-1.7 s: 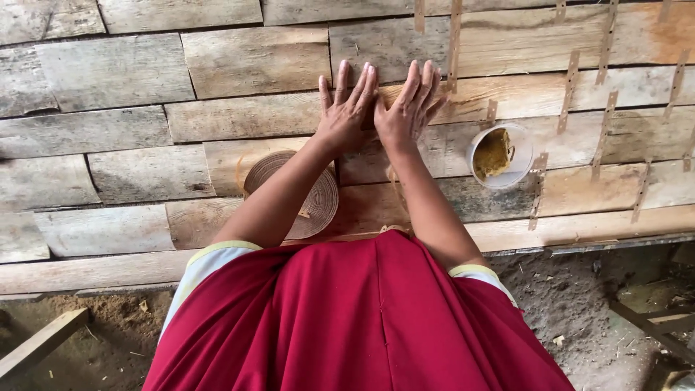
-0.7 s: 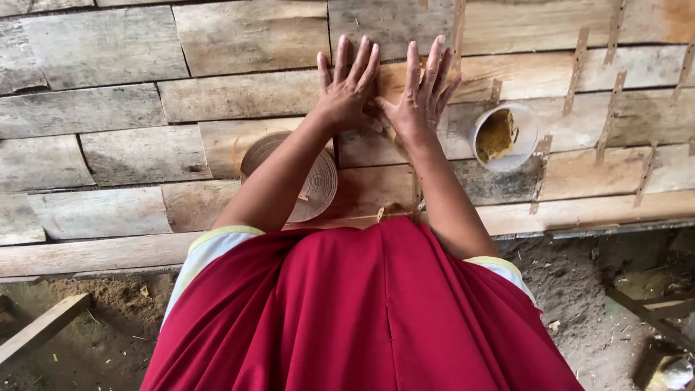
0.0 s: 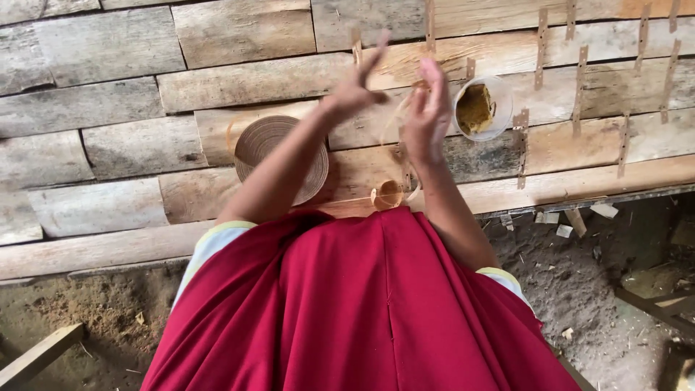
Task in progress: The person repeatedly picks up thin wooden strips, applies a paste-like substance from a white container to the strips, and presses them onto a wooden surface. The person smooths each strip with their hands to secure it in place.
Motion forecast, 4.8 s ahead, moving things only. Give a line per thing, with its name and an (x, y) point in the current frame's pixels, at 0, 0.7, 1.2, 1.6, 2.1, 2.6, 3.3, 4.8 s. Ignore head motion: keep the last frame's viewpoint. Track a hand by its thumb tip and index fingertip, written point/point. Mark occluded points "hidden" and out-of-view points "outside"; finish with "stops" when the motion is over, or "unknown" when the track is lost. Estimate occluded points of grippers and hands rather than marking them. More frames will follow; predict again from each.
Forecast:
perforated brown tape strip: (395, 152) (413, 167) (409, 124) (409, 134) (462, 120) (470, 121) (504, 186) (321, 136)
left hand: (388, 100)/(387, 33) (390, 48)/(374, 10) (396, 31)/outside (410, 32)/outside (440, 127)/(437, 144) (468, 119)/(465, 143) (537, 120)/(527, 154) (201, 142)/(198, 138)
right hand: (428, 82)/(426, 60) (419, 105)/(416, 90) (401, 70)/(402, 53) (436, 81)/(438, 42) (559, 95)/(586, 77) (562, 110)/(582, 95) (469, 145)/(463, 102) (319, 150)/(321, 155)

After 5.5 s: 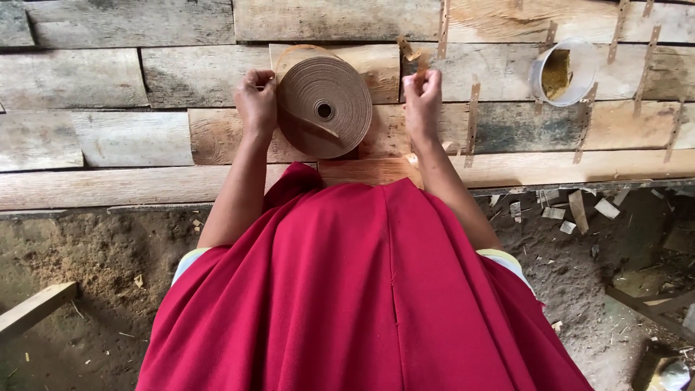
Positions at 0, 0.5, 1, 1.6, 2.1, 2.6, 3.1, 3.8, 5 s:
perforated brown tape strip: (420, 74) (421, 73) (441, 104) (416, 91) (409, 92) (406, 91) (406, 92) (409, 118) (444, 159)
left hand: (274, 79)/(275, 75) (277, 78)/(279, 72) (340, 70)/(347, 65) (411, 41)/(411, 43) (407, 29)/(408, 27) (404, 32)/(398, 29) (400, 22)/outside (415, 76)/(415, 39) (392, 103)/(414, 42)
right hand: (409, 78)/(415, 77) (406, 81)/(413, 77) (457, 60)/(450, 65) (416, 115)/(415, 125) (408, 118)/(409, 127) (405, 116)/(405, 125) (405, 117)/(406, 127) (405, 116)/(402, 123) (397, 119)/(400, 118)

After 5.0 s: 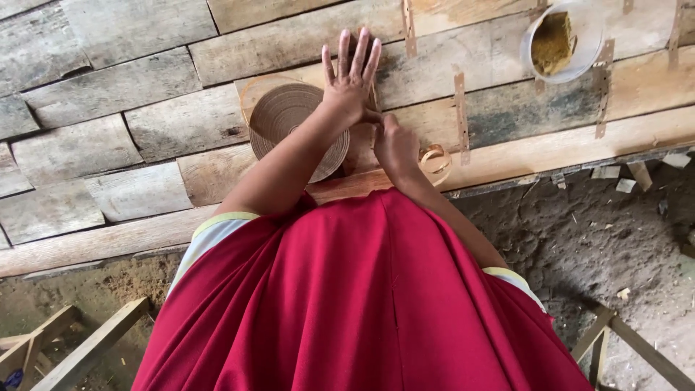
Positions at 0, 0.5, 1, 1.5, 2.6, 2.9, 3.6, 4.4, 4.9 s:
perforated brown tape strip: (432, 161) (446, 138) (448, 104) (451, 89) (450, 73) (451, 74) (463, 102) (458, 98) (452, 84)
left hand: (368, 110)/(377, 43) (383, 112)/(377, 42) (384, 116)/(371, 38) (386, 119)/(363, 53) (385, 119)/(371, 65) (386, 120)/(370, 66) (385, 114)/(369, 69) (379, 111)/(371, 67) (374, 110)/(370, 69)
right hand: (376, 127)/(379, 124) (389, 93)/(396, 80) (384, 73)/(398, 34) (371, 59)/(392, 21) (355, 25)/outside (353, 46)/outside (372, 108)/(396, 56) (366, 56)/(393, 27) (367, 36)/(389, 7)

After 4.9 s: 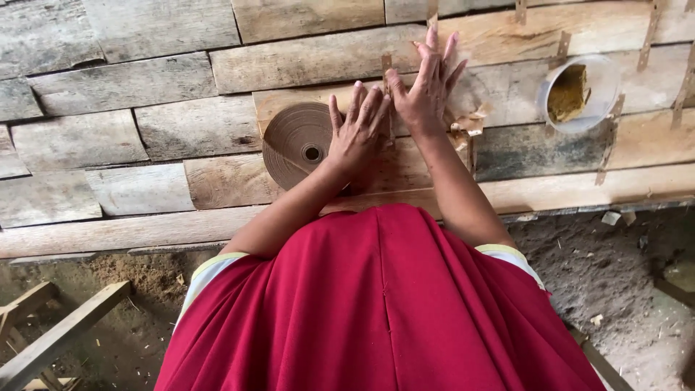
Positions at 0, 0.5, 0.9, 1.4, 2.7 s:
perforated brown tape strip: (467, 124) (441, 75) (437, 67) (452, 80) (457, 93)
left hand: (386, 135)/(388, 96) (370, 119)/(367, 97) (360, 116)/(353, 73) (371, 115)/(354, 75) (366, 120)/(354, 77)
right hand: (389, 66)/(414, 40) (346, 21)/outside (351, 20)/(356, 1) (391, 39)/(397, 10) (426, 26)/(458, 3)

